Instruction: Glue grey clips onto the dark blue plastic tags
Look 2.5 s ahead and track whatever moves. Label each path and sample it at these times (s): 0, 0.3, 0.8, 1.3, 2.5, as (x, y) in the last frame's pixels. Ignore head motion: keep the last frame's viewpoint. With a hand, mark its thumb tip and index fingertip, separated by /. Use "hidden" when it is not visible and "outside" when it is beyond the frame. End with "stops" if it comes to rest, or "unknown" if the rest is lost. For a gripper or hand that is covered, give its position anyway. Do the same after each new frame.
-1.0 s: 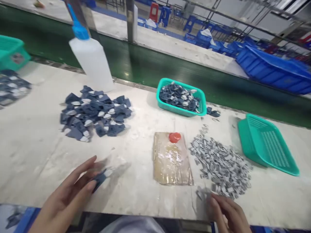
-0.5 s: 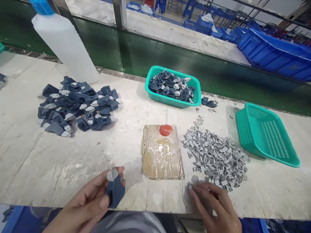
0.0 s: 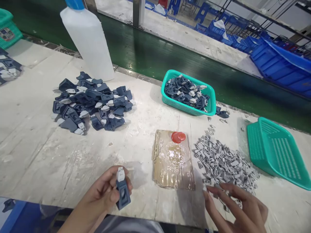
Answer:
dark blue plastic tag: (122, 190) (116, 190) (115, 192) (122, 188) (136, 184)
small grey clip: (205, 188) (178, 156) (173, 153) (173, 153) (148, 186)
left hand: (117, 184)/(125, 172) (112, 185)/(121, 173) (109, 187)/(119, 172) (120, 185)/(126, 179) (134, 184)/(139, 178)
right hand: (205, 188)/(208, 185) (181, 157)/(182, 156) (176, 154)/(176, 152) (176, 154)/(176, 152) (154, 187)/(154, 184)

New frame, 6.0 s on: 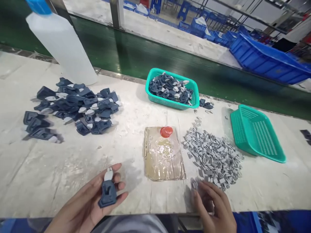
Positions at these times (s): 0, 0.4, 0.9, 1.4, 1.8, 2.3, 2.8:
dark blue plastic tag: hidden (104, 191) (107, 191) (102, 204) (82, 211) (103, 199) (122, 189)
small grey clip: (194, 184) (192, 186) (191, 188) (169, 148) (164, 143) (169, 144) (135, 184)
right hand: (195, 193)/(198, 186) (192, 195)/(193, 191) (195, 195)/(195, 189) (174, 151)/(173, 148) (166, 145)/(166, 143) (170, 146)/(171, 144) (141, 190)/(139, 181)

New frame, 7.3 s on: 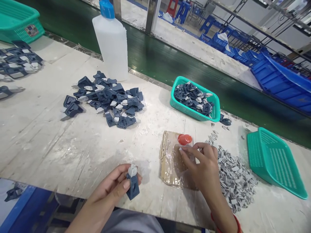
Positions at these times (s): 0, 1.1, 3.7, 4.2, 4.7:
dark blue plastic tag: (133, 183) (145, 183) hidden hidden hidden
dark blue plastic tag: (69, 101) (69, 101) hidden hidden (118, 163)
small grey clip: (181, 149) (152, 184) hidden hidden hidden
left hand: (130, 175)/(130, 166) (147, 183)/(148, 180) unknown
right hand: (183, 151)/(183, 148) (157, 188)/(156, 183) (211, 203)/(214, 193) (208, 198)/(211, 193) (209, 194)/(210, 191)

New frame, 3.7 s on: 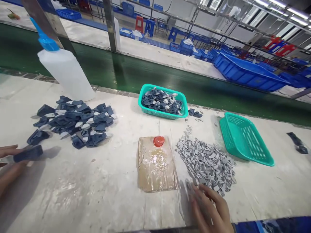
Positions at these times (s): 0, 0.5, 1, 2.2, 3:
dark blue plastic tag: hidden hidden (86, 186) (91, 197) (112, 196)
small grey clip: hidden (186, 187) (186, 187) (154, 155) (147, 180)
right hand: (194, 199)/(193, 189) (190, 195)/(191, 190) (191, 191)/(191, 187) (158, 157)/(156, 153) (151, 182)/(149, 177)

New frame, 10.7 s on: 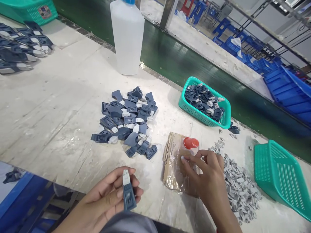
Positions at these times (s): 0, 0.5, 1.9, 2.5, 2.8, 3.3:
dark blue plastic tag: (128, 192) (132, 192) (150, 183) (101, 138) (74, 112) (27, 68)
small grey clip: (182, 157) (186, 153) (155, 186) hidden hidden hidden
left hand: (128, 186)/(131, 169) (131, 185)/(135, 170) (151, 182)/(153, 179) unknown
right hand: (186, 160)/(187, 158) (189, 155)/(190, 153) (159, 193)/(157, 186) unknown

